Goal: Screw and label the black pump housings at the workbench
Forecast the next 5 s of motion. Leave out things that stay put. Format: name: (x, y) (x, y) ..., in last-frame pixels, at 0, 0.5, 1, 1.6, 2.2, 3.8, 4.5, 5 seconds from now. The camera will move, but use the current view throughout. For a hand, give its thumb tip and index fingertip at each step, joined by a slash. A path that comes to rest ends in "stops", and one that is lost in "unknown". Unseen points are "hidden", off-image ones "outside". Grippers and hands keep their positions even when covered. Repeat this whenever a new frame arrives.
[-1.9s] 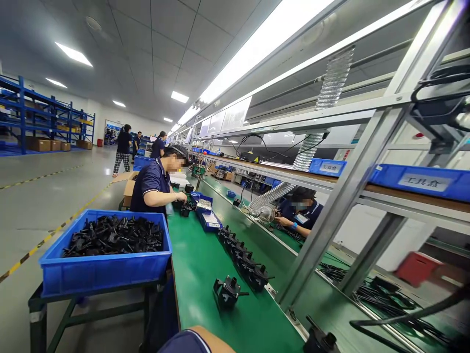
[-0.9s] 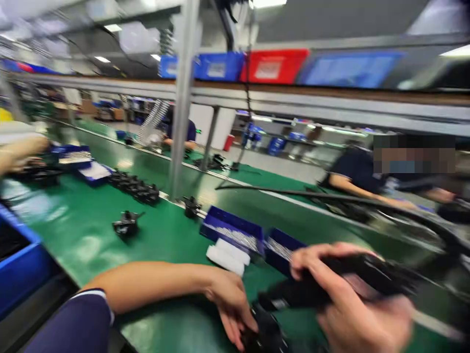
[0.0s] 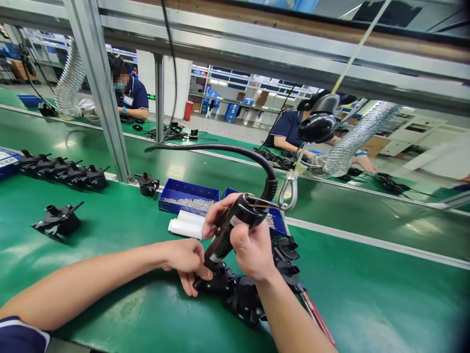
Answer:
black electric screwdriver: (231, 229) (240, 230) (234, 230) (263, 236) (235, 235) (242, 239) (239, 233) (230, 230)
left hand: (215, 286)/(207, 278) (212, 283)/(201, 273) (214, 283)/(201, 274) (196, 260)/(197, 249) (192, 200)/(188, 197) unknown
right hand: (230, 225)/(223, 210) (216, 217)/(225, 216) (213, 217)/(223, 213) (243, 222)/(251, 216) (221, 219)/(224, 214) (216, 239)/(225, 224) (219, 227)/(227, 218) (239, 223)/(224, 201)

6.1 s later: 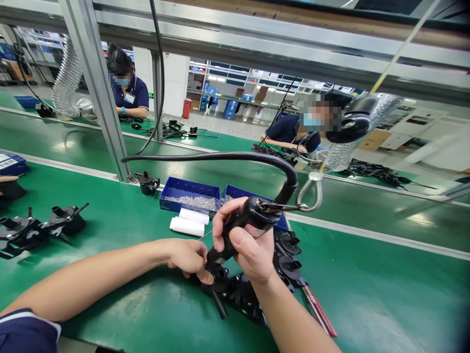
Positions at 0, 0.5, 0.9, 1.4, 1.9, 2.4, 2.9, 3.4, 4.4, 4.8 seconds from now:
black electric screwdriver: (238, 229) (233, 236) (235, 231) (252, 224) (244, 219) (244, 221) (245, 221) (245, 215) (239, 214) (239, 223)
black pump housing: (216, 282) (210, 286) (210, 286) (210, 286) (207, 264) (209, 263) (216, 261) (223, 257) (216, 260) (206, 254)
left hand: (212, 287)/(207, 278) (198, 216)/(200, 216) (198, 201)/(194, 198) (195, 204)/(198, 209) (196, 262)/(192, 259) (201, 263)/(194, 257) (217, 266)/(202, 259) (223, 266)/(208, 260) (223, 276)/(217, 239) (220, 278)/(224, 237)
right hand: (227, 231)/(224, 215) (209, 224)/(215, 220) (209, 217)/(217, 214) (230, 205)/(239, 198) (222, 207)/(230, 204) (221, 210)/(229, 207) (223, 205)/(231, 204) (224, 200)/(232, 199) (220, 201)/(228, 198) (225, 211)/(233, 204)

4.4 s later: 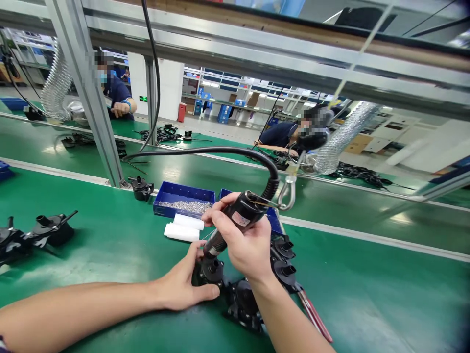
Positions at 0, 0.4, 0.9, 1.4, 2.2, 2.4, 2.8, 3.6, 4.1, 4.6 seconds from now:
black electric screwdriver: (234, 222) (233, 231) (234, 238) (267, 228) (261, 210) (262, 211) (261, 215) (264, 228) (253, 229) (263, 231)
black pump housing: (210, 273) (201, 266) (202, 266) (205, 261) (217, 239) (219, 240) (217, 244) (212, 247) (215, 248) (210, 263)
left hand: (219, 285)/(212, 245) (216, 287)/(220, 243) (220, 293)/(224, 253) (214, 280)/(210, 234) (215, 275)/(213, 233) (216, 275)/(213, 234) (216, 276)/(212, 232) (213, 268)/(213, 231) (215, 267)/(214, 232) (219, 283)/(212, 238)
right hand: (214, 209)/(222, 205) (219, 219)/(227, 212) (207, 239)/(214, 229) (242, 218)/(253, 214) (234, 212)/(247, 208) (228, 213)/(237, 212) (233, 222)/(241, 223) (236, 232)/(247, 225) (226, 240)/(232, 236) (239, 224)/(244, 218)

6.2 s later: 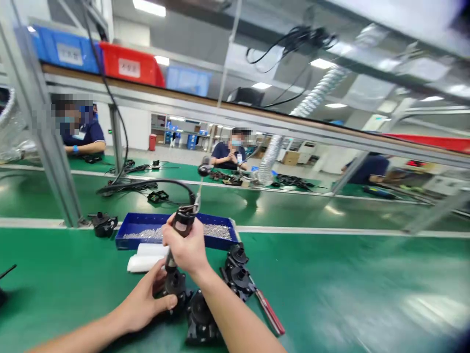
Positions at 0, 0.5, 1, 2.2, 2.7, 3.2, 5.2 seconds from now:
black electric screwdriver: (180, 233) (216, 221) (271, 243) (294, 244) (267, 237) (193, 253) (169, 257)
black pump housing: (175, 289) hidden hidden (167, 351) (167, 351) (165, 323) (163, 316)
right hand: (163, 227)/(170, 226) (186, 217)/(198, 220) (232, 227)/(236, 232) (256, 219)/(262, 226) (236, 220)/(240, 226) (171, 244)/(177, 246) (182, 259)/(161, 243)

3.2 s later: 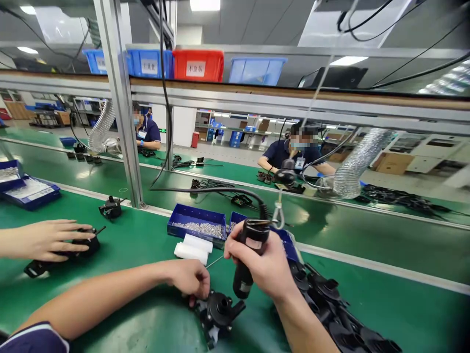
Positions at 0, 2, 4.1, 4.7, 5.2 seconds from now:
black electric screwdriver: (250, 255) (227, 252) (239, 252) stops
left hand: (200, 301)/(204, 298) (220, 319)/(209, 304) (219, 319)/(208, 306) (219, 325)/(218, 312) (220, 322)/(214, 308)
right hand: (224, 239)/(230, 243) (244, 259)/(217, 236) (237, 250)/(227, 242) (235, 250)/(227, 244) (264, 246)/(225, 240)

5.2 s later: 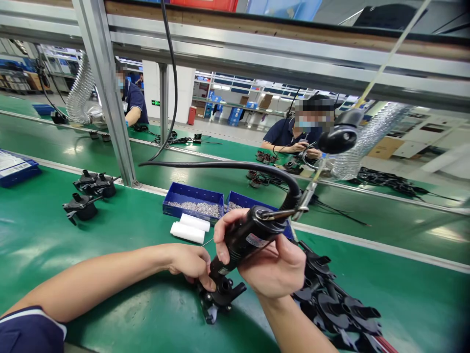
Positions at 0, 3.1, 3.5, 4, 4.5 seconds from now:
black electric screwdriver: (244, 238) hidden (259, 235) (242, 227) (249, 233)
black pump housing: (220, 295) (221, 281) (223, 278) stops
left hand: (214, 296)/(209, 283) (207, 301)/(211, 277) (221, 288)/(211, 279) stops

